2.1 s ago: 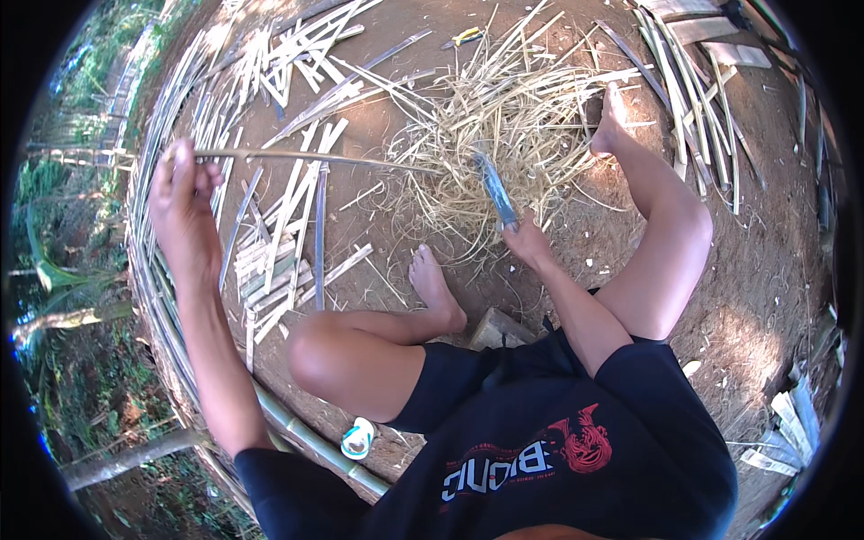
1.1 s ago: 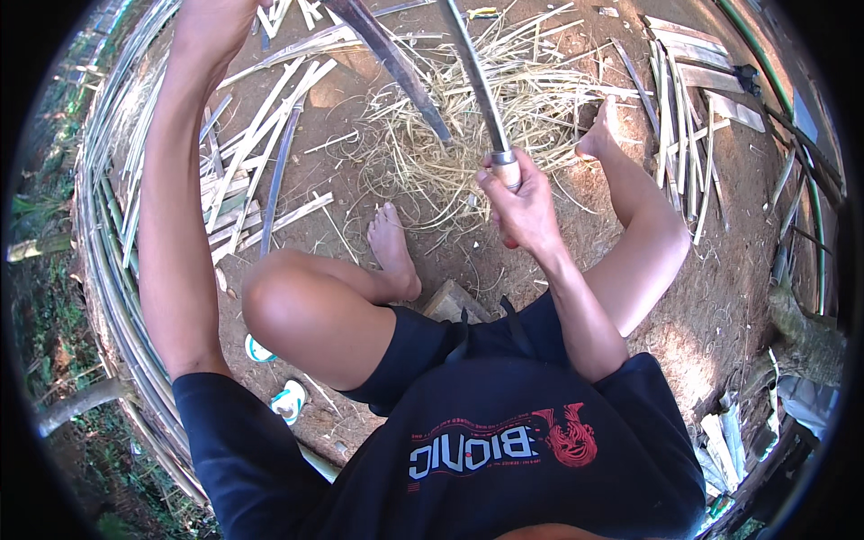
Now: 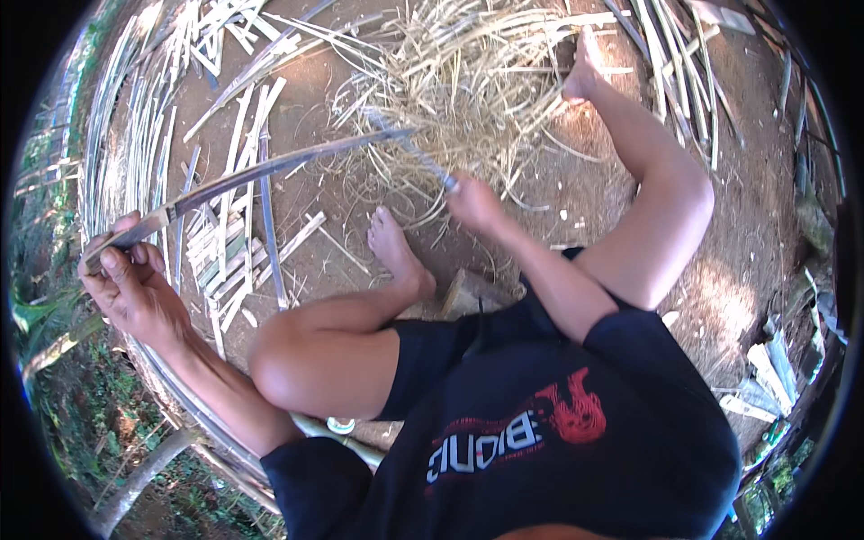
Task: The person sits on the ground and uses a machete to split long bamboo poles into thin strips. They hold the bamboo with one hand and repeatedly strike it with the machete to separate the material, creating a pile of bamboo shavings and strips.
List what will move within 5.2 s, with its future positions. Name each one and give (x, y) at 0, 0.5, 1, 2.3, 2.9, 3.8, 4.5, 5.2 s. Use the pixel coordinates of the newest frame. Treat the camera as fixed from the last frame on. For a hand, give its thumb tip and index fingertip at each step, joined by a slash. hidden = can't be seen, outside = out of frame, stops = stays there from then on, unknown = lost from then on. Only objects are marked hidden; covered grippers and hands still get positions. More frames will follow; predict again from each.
machete with red handle: (425, 161) (437, 158) (385, 171) (353, 215) (394, 174) (425, 153) (377, 166) (366, 188)
bamboo strip with dark outer side: (259, 170) (257, 174) (276, 185) (285, 205) (281, 206) (281, 202) (252, 215) (267, 219)
left hand: (105, 257)/(106, 238) (88, 274)/(101, 236) (94, 307)/(112, 280) (109, 320)/(136, 318) (111, 314)/(135, 306) (109, 311)/(129, 306) (107, 305)/(124, 301) (104, 314)/(127, 325)
right hand: (452, 195)/(452, 191) (456, 195)/(458, 194) (433, 208)/(430, 202) (427, 223)/(423, 216) (449, 208)/(447, 200) (454, 188)/(454, 182) (414, 209)/(419, 208) (418, 227)/(416, 221)

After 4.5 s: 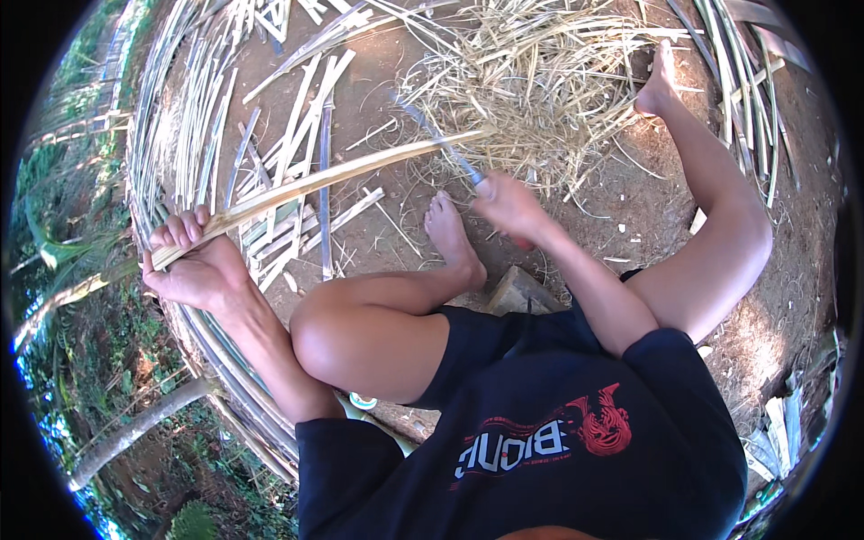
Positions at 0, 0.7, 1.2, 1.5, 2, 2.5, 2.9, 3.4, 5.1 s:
machete with red handle: (448, 148) (434, 170) (446, 166) (453, 163) (428, 168) (458, 148) (457, 159) (514, 148) (513, 163)
bamboo strip with dark outer side: (317, 180) (327, 191) (327, 188) (325, 196) (330, 192) (332, 192) (331, 197) (338, 191) (314, 88)
left hand: (148, 251)/(167, 250) (144, 261)/(168, 275) (147, 262)/(163, 278) (144, 261)/(162, 274) (150, 253)/(166, 271) (151, 254)/(165, 273) (151, 264)/(165, 277) (137, 275)/(170, 282) (49, 366)/(55, 347)
right hand: (480, 198)/(485, 197) (481, 216)/(480, 210) (486, 217)/(486, 209) (489, 208)/(490, 201) (486, 208)/(483, 196) (492, 192)/(491, 187) (498, 200)/(499, 195) (533, 187)/(534, 183) (529, 208)/(538, 201)

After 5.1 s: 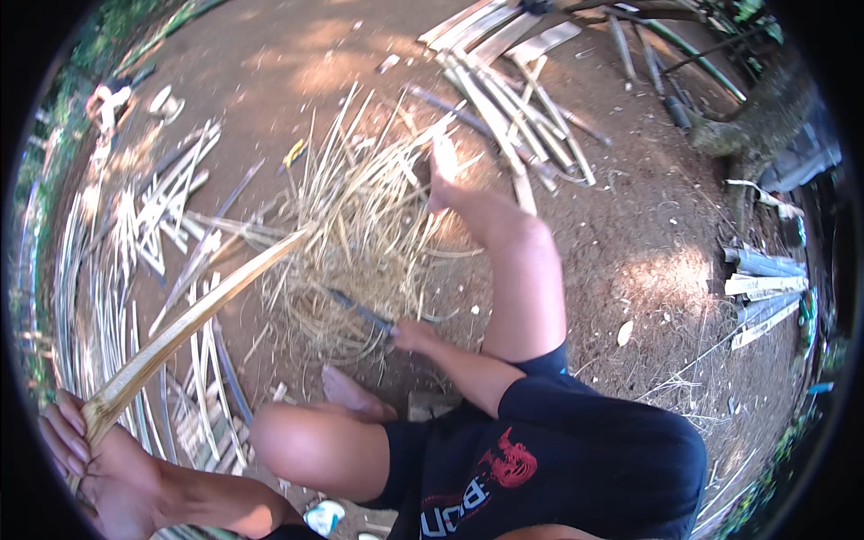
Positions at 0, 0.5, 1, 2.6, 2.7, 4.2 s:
machete with red handle: (367, 315) (369, 329) (366, 318) (367, 313) (366, 311) (266, 326)
bamboo strip with dark outer side: (196, 316) (481, 74) (434, 120) stops
bamboo strip with frayed node: (196, 358) (196, 358) (196, 358) (218, 372) (239, 345) (216, 342)
right hand: (398, 341)/(404, 332) (382, 348)/(389, 336) (389, 350)/(396, 336) (395, 349)/(404, 335) (389, 343)/(398, 332) (305, 369)/(315, 362)

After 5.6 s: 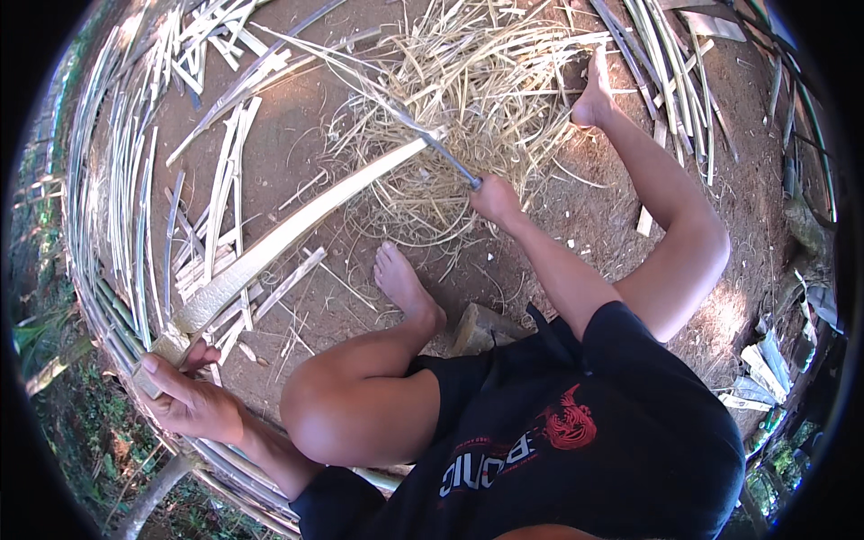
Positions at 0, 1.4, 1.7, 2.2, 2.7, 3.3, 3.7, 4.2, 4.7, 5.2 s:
machete with red handle: (440, 148) (429, 212) (289, 269) (381, 169) (427, 151) (453, 165) (311, 244) (384, 195) (457, 158) (327, 217)
bamboo strip with frayed node: (294, 227) (238, 215) (261, 250) (271, 251) (273, 215) (258, 176) (271, 239) (293, 222) (270, 212) (258, 216)
left hand: (140, 355)/(156, 349) (76, 312)/(69, 277) (109, 376)/(91, 335) (133, 405)/(108, 356) (106, 373)/(88, 326) (61, 303)/(62, 249) (94, 372)/(105, 333) (98, 367)/(106, 334) (75, 328)/(79, 299) (79, 350)/(85, 295)
right hand: (467, 198)/(468, 198) (423, 266)/(430, 263) (386, 315)/(391, 298) (434, 232)/(436, 226) (460, 196)/(460, 193) (471, 200)/(472, 199) (400, 257)/(399, 247) (450, 215)/(450, 211) (470, 198)/(477, 202) (389, 273)/(399, 264)

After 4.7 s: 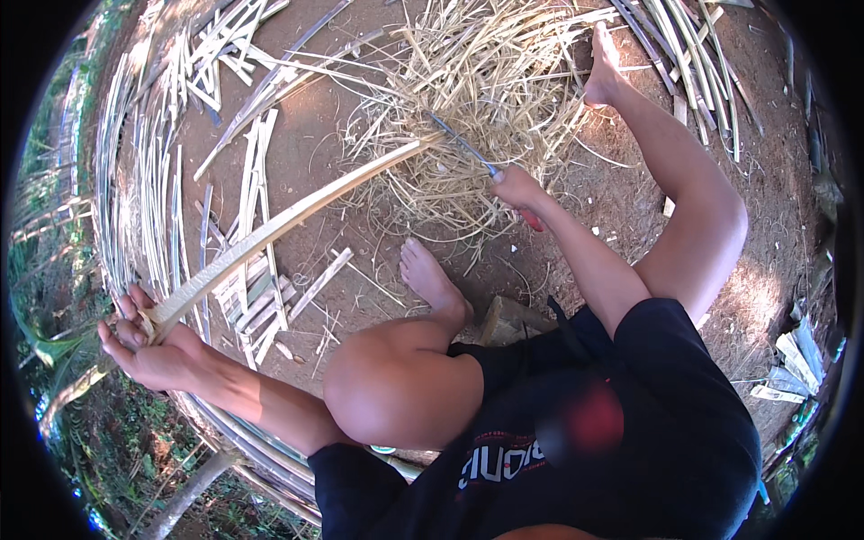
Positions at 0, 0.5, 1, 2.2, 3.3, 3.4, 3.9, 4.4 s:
machete with red handle: (473, 151) (337, 222) (433, 170) (437, 178) (390, 195) (348, 230) (398, 187) (341, 263)
bamboo strip with frayed node: (283, 221) (267, 228) (276, 233) (285, 242) (284, 261) (295, 245) (285, 251) (288, 292)
left hand: (107, 338)/(110, 312) (110, 356)/(114, 309) (122, 352)/(132, 331) (142, 365)/(171, 376) (151, 395)/(160, 381) (156, 392)/(163, 377) (154, 397)/(152, 373) (195, 431)/(194, 400)
right hand: (489, 190)/(497, 194) (402, 272)/(413, 263) (464, 211)/(465, 208) (457, 227)/(461, 222) (436, 235)/(436, 229) (418, 252)/(418, 246) (449, 227)/(448, 224) (424, 277)/(428, 267)

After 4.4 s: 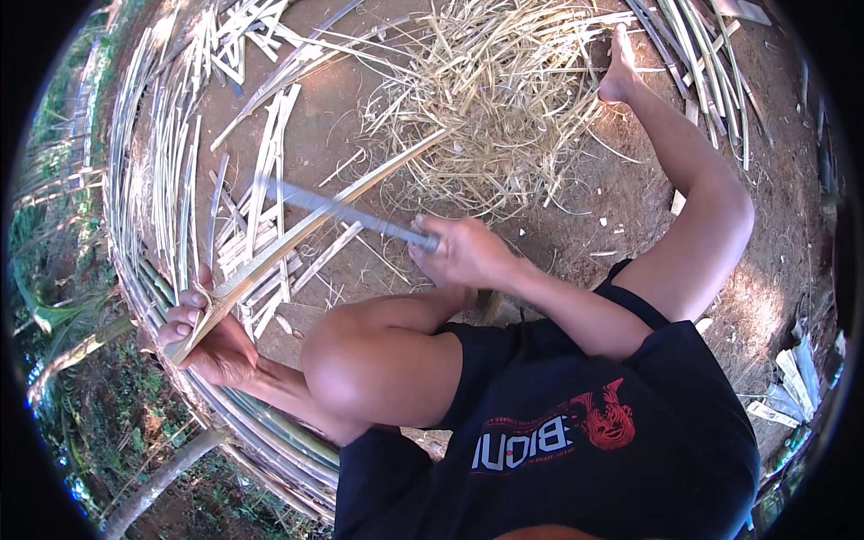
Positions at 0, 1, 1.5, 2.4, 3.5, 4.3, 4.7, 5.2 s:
machete with red handle: (358, 217) (456, 149) (421, 165) (352, 207) (439, 157) (408, 171) (467, 150) (479, 148)
bamboo strip with frayed node: (304, 228) (310, 208) (313, 203) (310, 207) (319, 196) (330, 189) stops
left hand: (184, 356)/(190, 325) (174, 337)/(176, 308) (166, 333)/(168, 307) (141, 319)/(171, 318) (133, 315)/(167, 325) (138, 326)/(178, 332) (136, 321)/(174, 330) (143, 323)/(179, 330)
right hand: (437, 239)/(443, 231) (487, 191)/(487, 187) (481, 192)/(481, 189) (424, 235)/(424, 228) (477, 193)/(480, 190) (468, 200)/(466, 196) (493, 193)/(493, 190) (497, 190)/(498, 194)

